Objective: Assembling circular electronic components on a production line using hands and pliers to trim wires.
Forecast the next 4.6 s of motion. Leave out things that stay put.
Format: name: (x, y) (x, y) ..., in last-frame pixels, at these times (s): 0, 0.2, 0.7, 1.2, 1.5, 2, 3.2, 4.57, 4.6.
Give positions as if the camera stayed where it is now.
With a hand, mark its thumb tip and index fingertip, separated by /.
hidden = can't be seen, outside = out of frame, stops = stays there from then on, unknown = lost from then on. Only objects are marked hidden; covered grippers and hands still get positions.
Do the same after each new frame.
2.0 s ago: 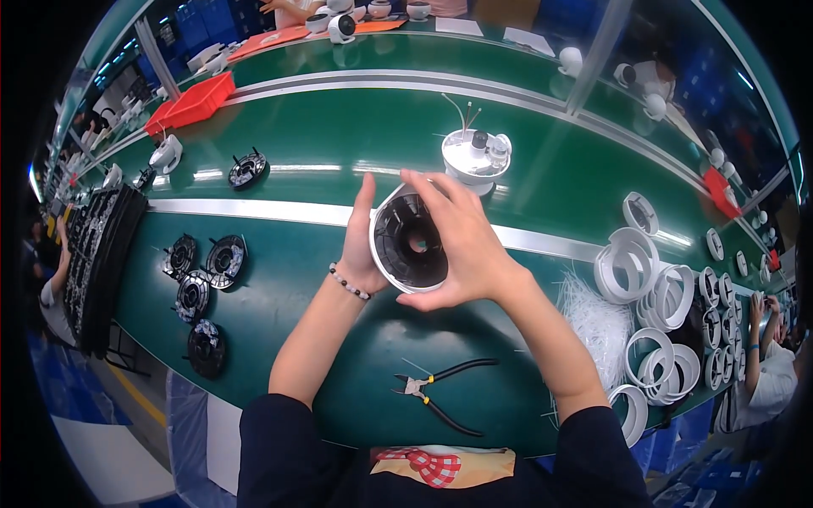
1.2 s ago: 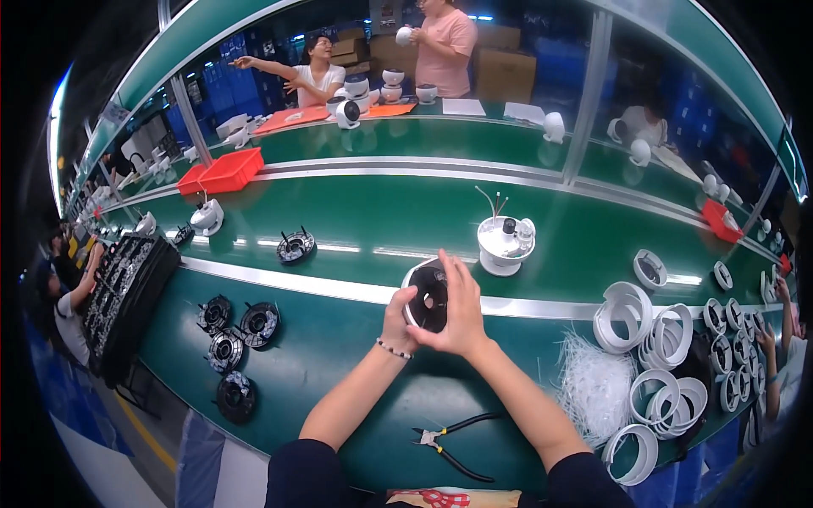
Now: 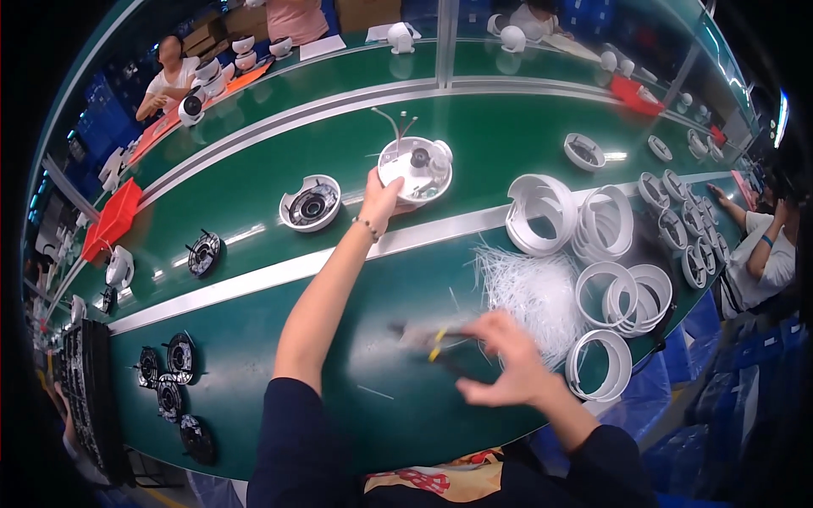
black and yellow cutting pliers: (438, 345) (467, 208) (426, 187) (445, 164) (454, 260) (394, 336) (365, 414) (351, 398) (351, 398)
white camera housing with wires: (415, 171) (403, 191) (400, 210) (368, 206) (388, 176) (466, 162) (457, 171) stops
black circular circuit disc: (203, 254) (203, 254) (203, 254) (203, 254) (203, 254) (203, 254) (295, 234) (279, 275) (276, 275)
white plastic ring: (597, 363) (597, 363) (597, 363) (597, 363) (597, 363) (597, 363) (597, 363) (365, 296) (362, 293)
left hand: (399, 179)/(388, 166) (381, 200)/(367, 176) (381, 217)/(364, 185) (361, 209)/(340, 179) (382, 184)/(373, 171) (433, 151)/(420, 162) (287, 224)/(279, 215) (293, 287)/(272, 268) (292, 287)/(271, 269)
right hand: (467, 379)/(467, 328) (501, 266)/(504, 197) (469, 212)/(450, 158) (498, 241)/(496, 146) (475, 335)/(482, 243) (419, 381)/(408, 322) (405, 439)/(385, 396) (354, 334)/(344, 331) (354, 335)/(345, 333)

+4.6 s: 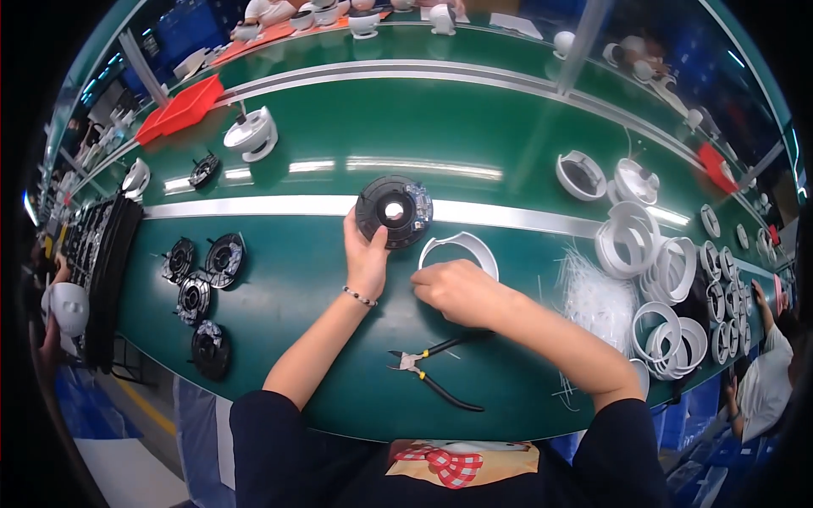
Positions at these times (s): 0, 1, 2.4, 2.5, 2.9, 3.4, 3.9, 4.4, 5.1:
black and yellow cutting pliers: (424, 364) (424, 364) (424, 364) (424, 364) (424, 364) (424, 364) (424, 364) (444, 352) (531, 232)
black circular circuit disc: (394, 211) (411, 217) (418, 221) (417, 224) (415, 224) (427, 208) (449, 149) (518, 146) (518, 146)
white plastic ring: (459, 258) (458, 198) (416, 216) (414, 219) (416, 221) (424, 205) (450, 148) (518, 145) (518, 145)
white camera housing with wires: (252, 132) (252, 132) (252, 132) (252, 132) (252, 132) (252, 132) (252, 132) (357, 111) (421, 172)
left hand: (386, 228)/(367, 202) (415, 242)/(409, 194) (369, 185)/(429, 185) (365, 186)/(428, 187) (390, 202)/(429, 188) (402, 179)/(449, 168) (427, 127)/(444, 129) (358, 113)/(354, 126) (396, 168)/(394, 152)
right hand: (440, 297)/(431, 292) (431, 229)/(460, 167) (407, 264)/(445, 163) (409, 270)/(435, 164) (407, 270)/(437, 175) (417, 250)/(468, 158) (434, 400)/(423, 328) (469, 376)/(461, 342) (539, 279)/(539, 199)

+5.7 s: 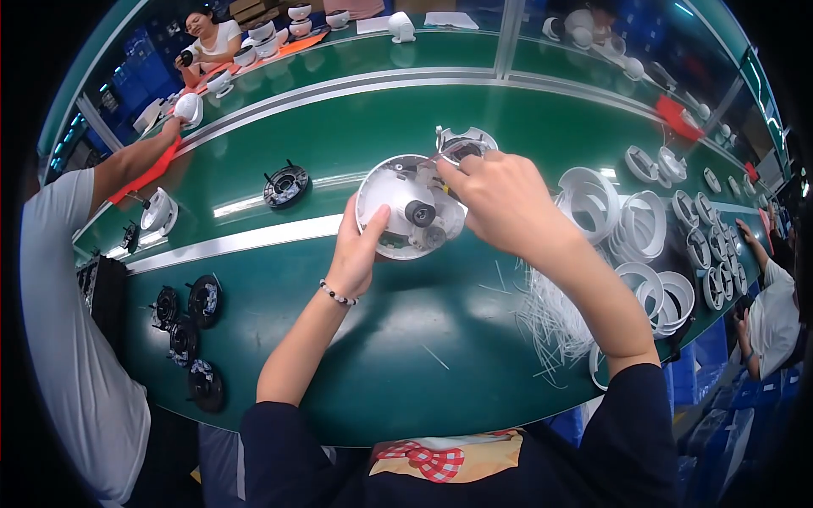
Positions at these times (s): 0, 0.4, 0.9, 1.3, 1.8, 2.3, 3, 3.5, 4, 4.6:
black and yellow cutting pliers: (450, 187) (493, 193) (398, 375) stops
white camera housing with wires: (410, 207) (392, 166) (431, 135) stops
black circular circuit disc: (286, 187) (286, 187) (286, 187) (302, 179) (336, 183) (310, 207) (305, 204) (381, 205) (382, 224) (384, 221)
white plastic ring: (600, 366) (600, 366) (600, 366) (619, 361) (600, 343) (395, 262) (376, 255) (404, 193) (393, 205) (383, 220)
left hand: (387, 207)/(380, 190) (375, 166)/(375, 162) (359, 135)/(365, 148) (292, 163)/(280, 152) (318, 179)/(319, 174) (297, 210)/(299, 201) (297, 210)/(301, 204) (359, 232)/(373, 193) (342, 195)/(389, 188) (330, 205)/(386, 188)
right hand: (482, 200)/(454, 168) (516, 229)/(491, 178) (412, 396)/(403, 364) (640, 364)/(653, 354) (635, 324)/(635, 314) (376, 317)/(372, 309) (377, 289)/(396, 222) (382, 231)/(442, 162) (382, 249)/(425, 165) (386, 279)/(399, 169)

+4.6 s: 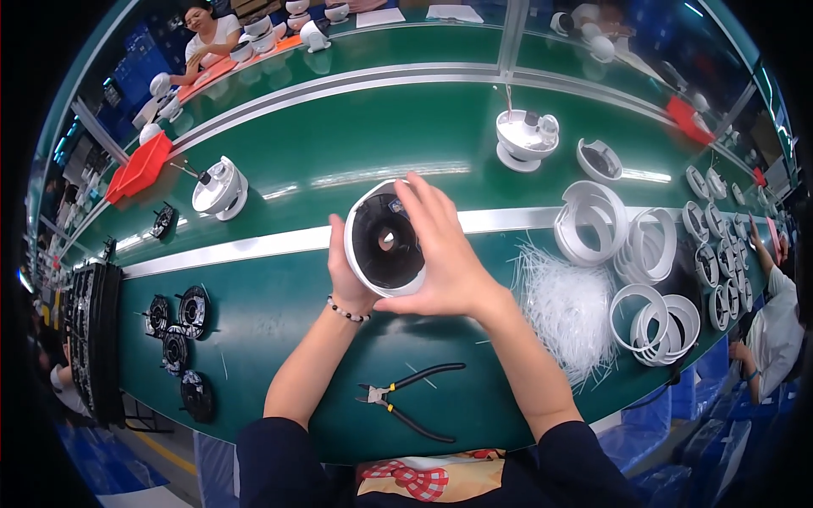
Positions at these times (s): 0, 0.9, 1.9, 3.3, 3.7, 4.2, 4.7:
black and yellow cutting pliers: (391, 398) (391, 398) (391, 398) (419, 225) (415, 228) (400, 387) (360, 390)
black circular circuit disc: (387, 239) (422, 220) (449, 162) stops
white plastic ring: (386, 237) (417, 220) (449, 162) stops
white camera housing with wires: (220, 189) (220, 189) (220, 189) (358, 273) (376, 278) (320, 179) (367, 163)
left hand: (328, 216)/(391, 198) (378, 199)/(423, 179) (252, 178)/(249, 171) (354, 259)/(351, 213) (369, 264)/(370, 219) (312, 177)/(318, 166) (301, 181)/(306, 177)
right hand: (388, 301)/(405, 181) (393, 279)/(450, 176) (414, 426)/(409, 378) (469, 230)/(415, 195) (445, 229)/(411, 206) (423, 407)/(389, 374) (384, 415)/(377, 384)

